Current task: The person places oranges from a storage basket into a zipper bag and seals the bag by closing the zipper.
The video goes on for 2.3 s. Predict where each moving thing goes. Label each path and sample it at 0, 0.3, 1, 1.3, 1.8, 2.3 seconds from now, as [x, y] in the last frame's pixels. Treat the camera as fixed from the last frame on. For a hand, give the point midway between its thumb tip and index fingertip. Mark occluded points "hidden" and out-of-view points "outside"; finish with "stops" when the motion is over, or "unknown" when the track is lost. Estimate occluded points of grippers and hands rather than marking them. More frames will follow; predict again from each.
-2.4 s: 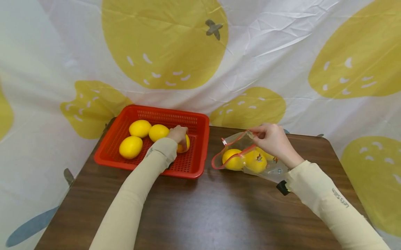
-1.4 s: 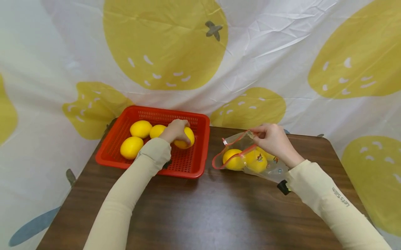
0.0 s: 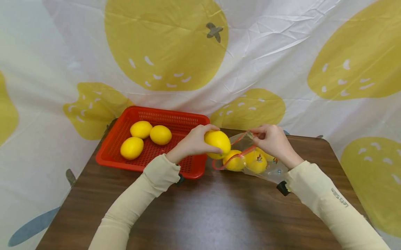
yellow orange: [217, 144] [231, 148] [237, 145] [237, 143] [245, 143] [245, 143]
left hand: [222, 140] [235, 143] [240, 139] [239, 137] [242, 136] [208, 118]
right hand: [251, 135] [250, 135] [249, 135] [247, 134] [249, 128] [253, 127]

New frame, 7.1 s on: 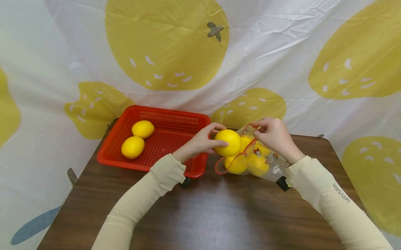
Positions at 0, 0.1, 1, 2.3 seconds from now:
yellow orange: [227, 142] [231, 144] [237, 140] [239, 147]
left hand: [228, 136] [231, 136] [237, 133] [236, 135]

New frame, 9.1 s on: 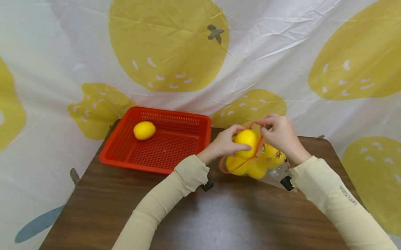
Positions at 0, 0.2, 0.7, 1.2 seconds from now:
yellow orange: [246, 144] [247, 144] [260, 157] [260, 157]
left hand: [249, 138] [249, 137] [241, 130] [187, 106]
right hand: [257, 125] [255, 126] [261, 124] [269, 126]

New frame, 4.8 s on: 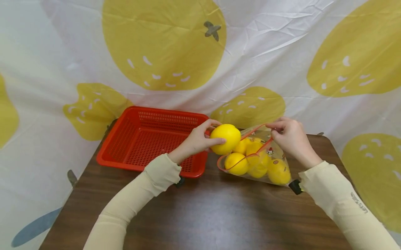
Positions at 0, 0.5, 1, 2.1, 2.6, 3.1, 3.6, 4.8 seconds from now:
clear zipper bag with red seal: [256, 156] [258, 158] [259, 158] [260, 156] [248, 158] [247, 156] [252, 163] [251, 165]
yellow orange: [236, 164] [236, 164] [236, 164] [245, 171] [255, 178] [251, 174] [272, 171] [269, 172]
yellow orange: [225, 139] [249, 143] [255, 140] [253, 149] [253, 152] [248, 147] [250, 152] [249, 155]
left hand: [225, 133] [245, 136] [248, 141] [236, 147] [235, 135] [226, 127] [219, 130] [232, 132]
right hand: [268, 128] [266, 129] [266, 128] [280, 126] [279, 134] [281, 163] [297, 150] [237, 133]

